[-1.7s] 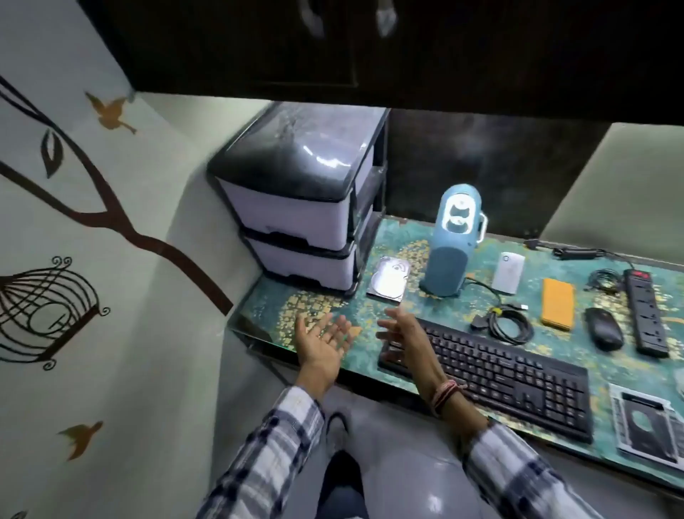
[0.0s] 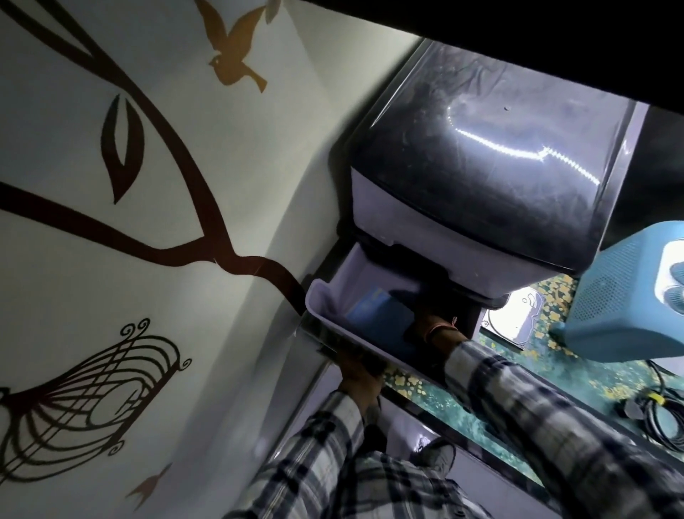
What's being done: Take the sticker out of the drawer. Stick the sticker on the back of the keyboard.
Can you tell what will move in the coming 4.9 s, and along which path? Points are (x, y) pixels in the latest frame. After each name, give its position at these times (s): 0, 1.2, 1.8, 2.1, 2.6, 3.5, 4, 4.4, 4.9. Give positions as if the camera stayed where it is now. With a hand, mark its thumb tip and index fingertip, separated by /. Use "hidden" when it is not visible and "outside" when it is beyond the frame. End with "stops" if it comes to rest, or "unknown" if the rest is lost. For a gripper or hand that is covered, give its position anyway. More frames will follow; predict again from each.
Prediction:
lower lavender plastic drawer: (374, 337) (416, 286) (423, 288) stops
blue sticker sheet: (379, 318) outside outside outside outside outside outside outside outside
black keyboard: (626, 482) (626, 482) (626, 482) (626, 482) (626, 482) (626, 482) (596, 461) (605, 466) (677, 484)
left hand: (351, 340)/(369, 345) (401, 301)/(422, 308) (655, 441)/(643, 430) (672, 449)/(654, 424) (672, 447)/(674, 429) (638, 411)/(633, 400) (526, 419)/(491, 392) (512, 403)/(514, 416) (535, 421)/(545, 422)
right hand: (406, 336)/(411, 304) (598, 420)/(589, 411) outside outside outside/(683, 438) outside outside outside outside/(683, 468)

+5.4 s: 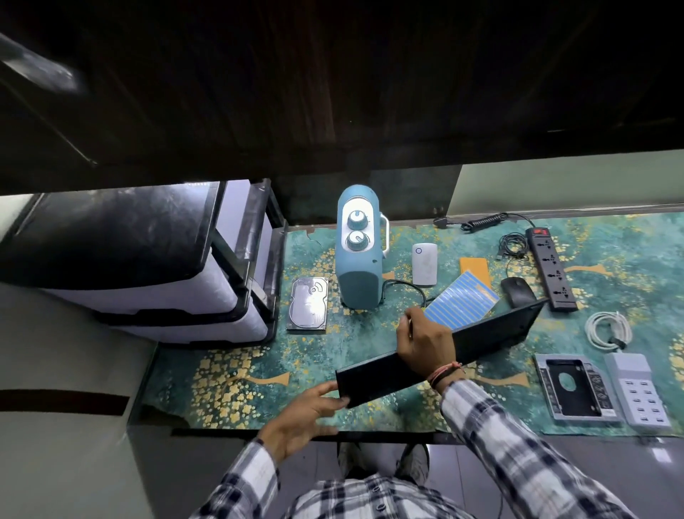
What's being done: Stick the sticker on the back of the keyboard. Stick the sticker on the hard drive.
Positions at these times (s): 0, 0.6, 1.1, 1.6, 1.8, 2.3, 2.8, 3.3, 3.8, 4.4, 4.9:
blue sticker sheet: (462, 303) (462, 303) (462, 303) (462, 303) (462, 303) (462, 303) (462, 303) (462, 303) (462, 303) (469, 306) (404, 357)
black keyboard: (444, 351) (420, 357) (420, 360) (422, 359) (423, 359) (421, 360) (440, 365) (430, 384) stops
small blue sticker: hidden (439, 340) (434, 347) (427, 347) (426, 347) (428, 348) hidden hidden hidden hidden hidden
left hand: (348, 407)/(352, 392) (348, 395)/(351, 374) (352, 397)/(351, 376) (353, 398)/(349, 375) (354, 399)/(348, 374) (353, 397)/(342, 374) (333, 389)/(351, 375) (323, 406)/(328, 380) (327, 406)/(329, 383) (328, 409)/(329, 389) (362, 346)/(368, 351)
right hand: (406, 317)/(408, 321) (446, 343)/(442, 345) (440, 350)/(438, 349) (433, 349)/(433, 351) (430, 347)/(429, 352) (442, 349)/(438, 347) (485, 346)/(490, 357) (465, 407)/(461, 413) (458, 404)/(460, 424) (459, 332)/(469, 336) (417, 370)/(421, 368)

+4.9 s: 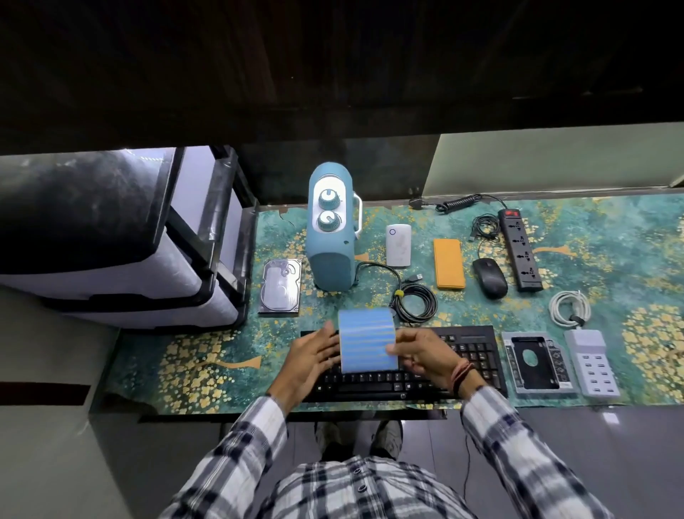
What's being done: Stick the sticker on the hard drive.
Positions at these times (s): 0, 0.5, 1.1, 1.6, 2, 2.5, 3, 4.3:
blue sticker sheet: (368, 340) (345, 359) (329, 366) (329, 356) (344, 345) (372, 330) stops
silver hard drive: (281, 286) (281, 286) (281, 286) (281, 286) (281, 286) (281, 286) (279, 287) (292, 337)
small blue sticker: hidden hidden hidden (355, 322) (367, 331) (419, 320) (378, 308) hidden
left hand: (333, 328)/(340, 333) (340, 352)/(341, 336) (335, 348)/(338, 334) (327, 346)/(332, 334) (333, 340)/(335, 332) (311, 318)/(263, 312) (307, 304)/(260, 308) (317, 369)/(271, 336)
right hand: (387, 351)/(391, 348) (373, 332)/(378, 318) (340, 334)/(343, 332) (357, 321)/(356, 324) (372, 333)/(371, 334) (418, 318)/(420, 324) (379, 312)/(376, 313) (310, 335)/(297, 337)

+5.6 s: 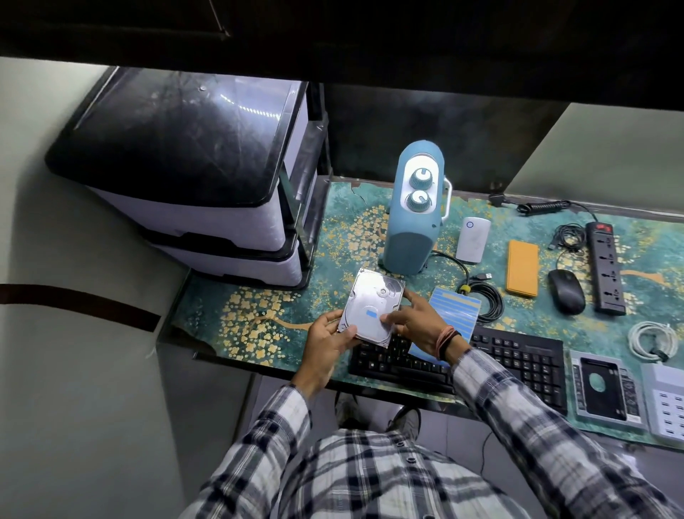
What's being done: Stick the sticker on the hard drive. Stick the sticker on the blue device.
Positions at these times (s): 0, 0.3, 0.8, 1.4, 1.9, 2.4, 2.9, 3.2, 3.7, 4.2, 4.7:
blue sticker sheet: (451, 321) (451, 321) (451, 321) (451, 321) (445, 324) (465, 334) (527, 344) (549, 355) (558, 337) (623, 342) (623, 342)
silver hard drive: (372, 307) (353, 288) (347, 266) (348, 267) stops
blue heater with two knobs: (416, 208) (416, 208) (416, 208) (416, 208) (416, 208) (416, 208) (416, 208) (416, 208) (416, 208) (416, 202) (397, 207)
small blue sticker: (371, 314) (353, 294) (348, 271) stops
small blue sticker: hidden hidden hidden hidden hidden hidden hidden hidden (488, 304) (515, 317) (510, 293)
left hand: (355, 330)/(344, 316) (340, 315)/(332, 303) (338, 291)/(327, 284) (337, 296)/(349, 285) (392, 311)/(394, 309) (436, 314)/(423, 307) (457, 324)/(457, 316) (465, 326)/(472, 313) (461, 318)/(459, 309) (450, 247)/(391, 222) (418, 222)/(377, 219)
right hand: (381, 322)/(385, 294) (399, 310)/(404, 304) (432, 324)/(429, 321) (435, 323)/(433, 322) (470, 330)/(484, 326) (473, 338)/(470, 328) (476, 313)/(473, 309) (465, 310)/(464, 307) (489, 306)/(484, 305) (515, 317)/(513, 325) (514, 296)/(508, 298)

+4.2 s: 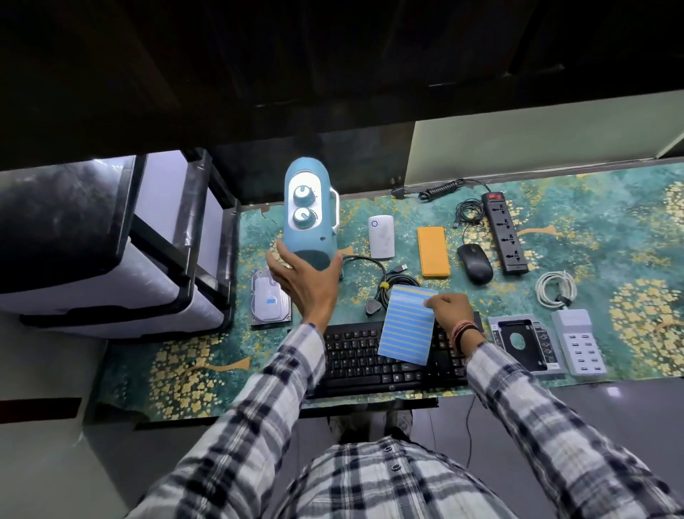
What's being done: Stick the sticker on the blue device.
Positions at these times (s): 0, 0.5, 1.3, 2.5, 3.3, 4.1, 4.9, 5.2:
blue sticker sheet: (407, 324) (407, 324) (407, 324) (407, 324) (407, 324) (407, 324) (404, 351) (401, 347)
blue heater with two knobs: (310, 217) (296, 226) (311, 279) (301, 261) (307, 224) (309, 222) (311, 231) (311, 231)
coiled black cable with yellow tie: (399, 286) (399, 286) (399, 286) (373, 300) (381, 299) (384, 292) stops
small blue sticker: (426, 303) (413, 282) (361, 252) hidden hidden hidden hidden hidden
left hand: (342, 255)/(282, 244) (305, 239)/(273, 244) (272, 315)/(282, 311) (275, 282)/(278, 279) (335, 254)/(283, 246) (342, 250)/(282, 239) (385, 337)/(372, 327) (375, 327)/(366, 317)
right hand: (427, 302)/(426, 311) (417, 284)/(413, 287) (369, 252)/(367, 249) (380, 273)/(372, 258) (385, 307)/(384, 305) (397, 303)/(395, 297) (411, 326)/(403, 314) (410, 320)/(403, 312)

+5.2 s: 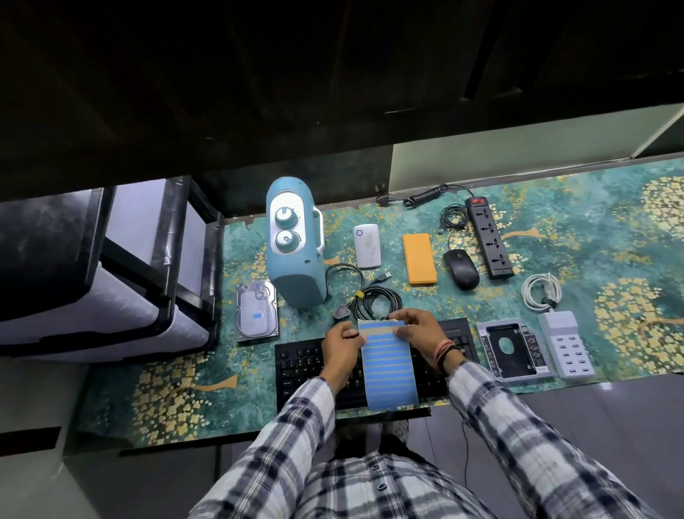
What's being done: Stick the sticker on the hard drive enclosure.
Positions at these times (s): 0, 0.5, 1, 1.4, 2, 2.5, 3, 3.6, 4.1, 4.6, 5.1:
blue sticker sheet: (387, 364) (380, 359) (374, 361) (367, 364) (352, 360) (364, 344) (375, 342) stops
black and silver drive enclosure: (513, 351) (513, 351) (513, 351) (513, 351) (513, 351) (513, 351) (513, 351) (510, 349) (511, 350) (465, 350) (471, 342)
small blue sticker: hidden hidden hidden (365, 319) (374, 314) (400, 321) (433, 319) (540, 337) (543, 342) (523, 338) (503, 333)
left hand: (365, 338)/(355, 328) (365, 325)/(364, 321) (360, 335)/(367, 321) (359, 335)/(368, 319) (342, 333)/(355, 326) (345, 318)/(348, 310) (369, 326)/(364, 314) (517, 370)/(519, 370) (526, 367)/(520, 369) (490, 351)/(495, 348) (480, 340)/(486, 339)
right hand: (399, 330)/(392, 322) (378, 316)/(369, 313) (366, 321)/(367, 315) (367, 318)/(366, 317) (375, 313)/(373, 313) (401, 323)/(398, 326) (432, 320)/(432, 326) (548, 349)/(553, 362) (551, 352)/(550, 358) (521, 342)/(520, 344) (506, 337)/(503, 337)

